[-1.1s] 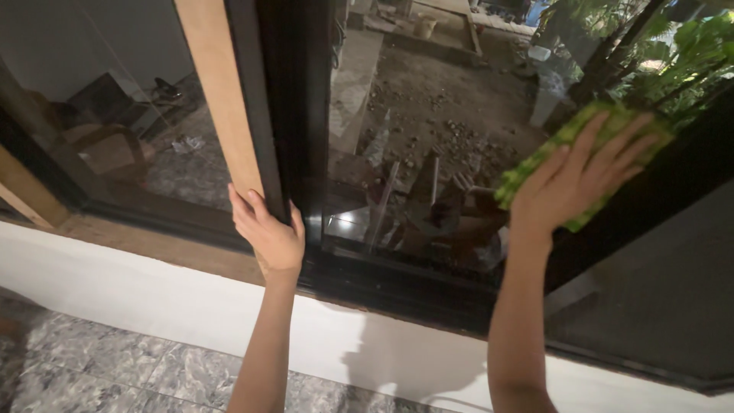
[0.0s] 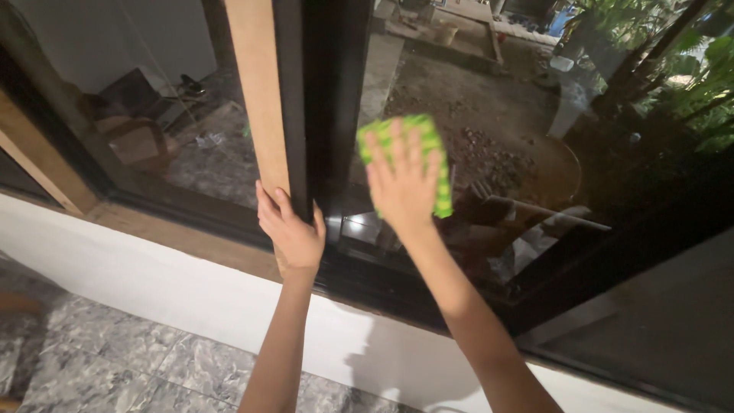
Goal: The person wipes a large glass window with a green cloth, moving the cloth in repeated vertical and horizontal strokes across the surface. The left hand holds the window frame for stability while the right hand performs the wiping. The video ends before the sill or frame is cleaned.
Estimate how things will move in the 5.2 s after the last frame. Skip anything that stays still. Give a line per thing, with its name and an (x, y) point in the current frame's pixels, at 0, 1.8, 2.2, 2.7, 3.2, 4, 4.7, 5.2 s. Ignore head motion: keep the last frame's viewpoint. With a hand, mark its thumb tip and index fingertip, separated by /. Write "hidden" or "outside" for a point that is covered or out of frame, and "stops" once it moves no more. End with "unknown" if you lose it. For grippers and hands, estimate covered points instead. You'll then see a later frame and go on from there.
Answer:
green cloth: (405, 164) (577, 194) (547, 237) (561, 227) (554, 229) (480, 258) (419, 180) (495, 190)
right hand: (369, 157)/(368, 128) (543, 171)/(596, 146) (530, 219)/(573, 201) (541, 209)/(582, 193) (534, 211)/(579, 192) (446, 249)/(451, 235) (383, 169)/(388, 141) (452, 172)/(484, 146)

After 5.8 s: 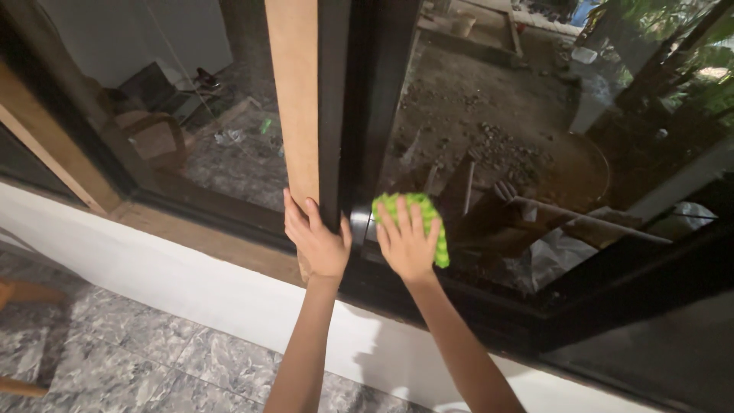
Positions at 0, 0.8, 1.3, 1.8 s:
green cloth: (411, 227) (435, 95) (452, 8) (386, 202)
left hand: (339, 207)/(307, 195) (341, 217)/(309, 198) stops
right hand: (377, 222)/(376, 200) (416, 76)/(458, 39) outside (358, 192)/(359, 169)

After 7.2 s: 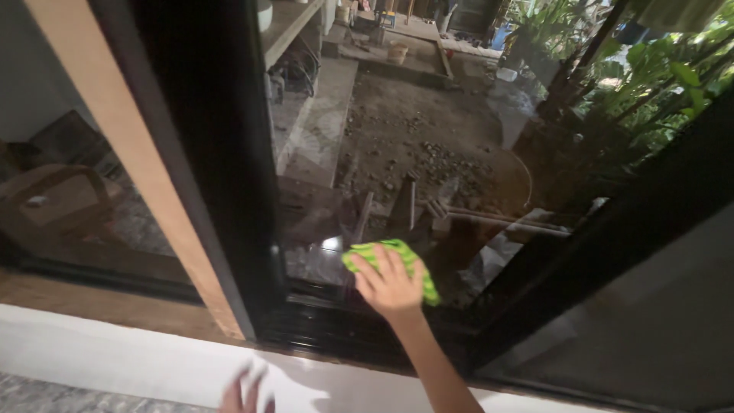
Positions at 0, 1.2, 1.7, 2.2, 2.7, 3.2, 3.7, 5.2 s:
green cloth: (391, 270) (378, 194) (402, 249) (361, 175) (359, 243) (423, 297) stops
left hand: (269, 387)/(261, 363) (308, 254)/(292, 218) (303, 253)/(289, 217) (300, 251)/(290, 218) (301, 245)/(291, 219) (300, 245)/(295, 223) (308, 277)/(300, 257) (309, 286)/(300, 268)
right hand: (360, 269)/(350, 254) (342, 181)/(357, 151) (371, 245)/(374, 221) (327, 165)/(344, 127) (324, 248)/(322, 226) (397, 296)/(415, 276) (398, 295)/(414, 277) (404, 290)/(419, 276)

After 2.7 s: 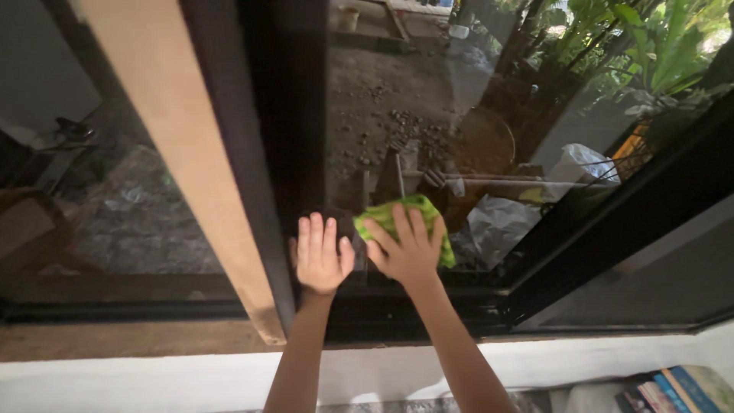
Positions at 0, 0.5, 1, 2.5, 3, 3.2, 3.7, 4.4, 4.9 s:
green cloth: (406, 231) (468, 271) (469, 273) (468, 269) (482, 257) (483, 232) (382, 269) (511, 258) (511, 263)
left hand: (346, 243)/(333, 218) (343, 242)/(335, 220) (343, 270)/(332, 252) (340, 279)/(329, 263) (340, 280)/(329, 264) (341, 280)/(330, 265) (343, 280)/(331, 266) (339, 280)/(330, 266) (343, 280)/(337, 264)
right hand: (368, 242)/(365, 219) (441, 275)/(458, 253) (442, 274)/(459, 254) (446, 267)/(462, 252) (462, 253)/(484, 236) (471, 226)/(498, 201) (361, 272)/(354, 258) (502, 257)/(531, 247) (499, 258)/(528, 244)

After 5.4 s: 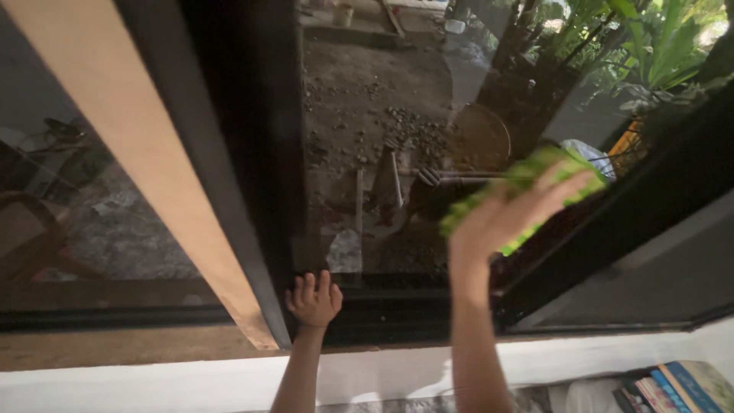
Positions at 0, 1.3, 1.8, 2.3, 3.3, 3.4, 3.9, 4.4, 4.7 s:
green cloth: (523, 198) (473, 207) (469, 245) (552, 211) (503, 208) (538, 213) (562, 218) (428, 214) (367, 228)
right hand: (515, 189)/(538, 153) (451, 194)/(480, 171) (432, 253)/(440, 234) (543, 198)/(587, 180) (465, 205)/(474, 189) (503, 210)/(526, 189) (537, 214)/(572, 192) (395, 211)/(415, 189) (333, 234)/(334, 211)

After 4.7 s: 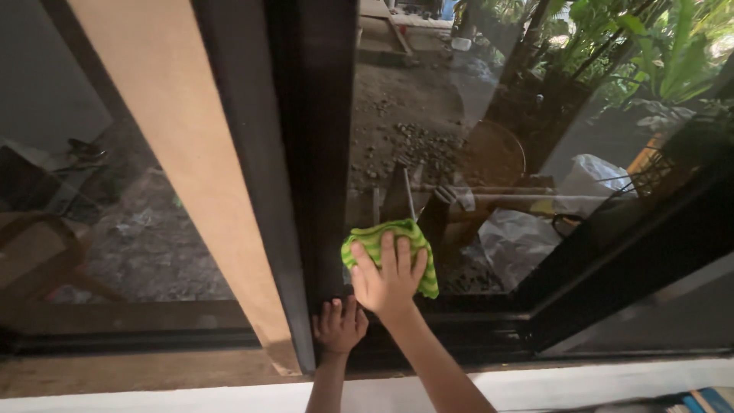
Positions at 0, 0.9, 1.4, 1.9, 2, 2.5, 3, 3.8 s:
green cloth: (390, 256) (573, 267) (437, 268) (398, 270) (428, 270) (562, 282) (468, 280) (412, 170)
right hand: (355, 262)/(357, 239) (545, 264)/(577, 245) (402, 265)/(419, 248) (365, 281)/(362, 261) (393, 279)/(394, 259) (534, 280)/(560, 263) (435, 273)/(450, 258) (361, 188)/(357, 152)

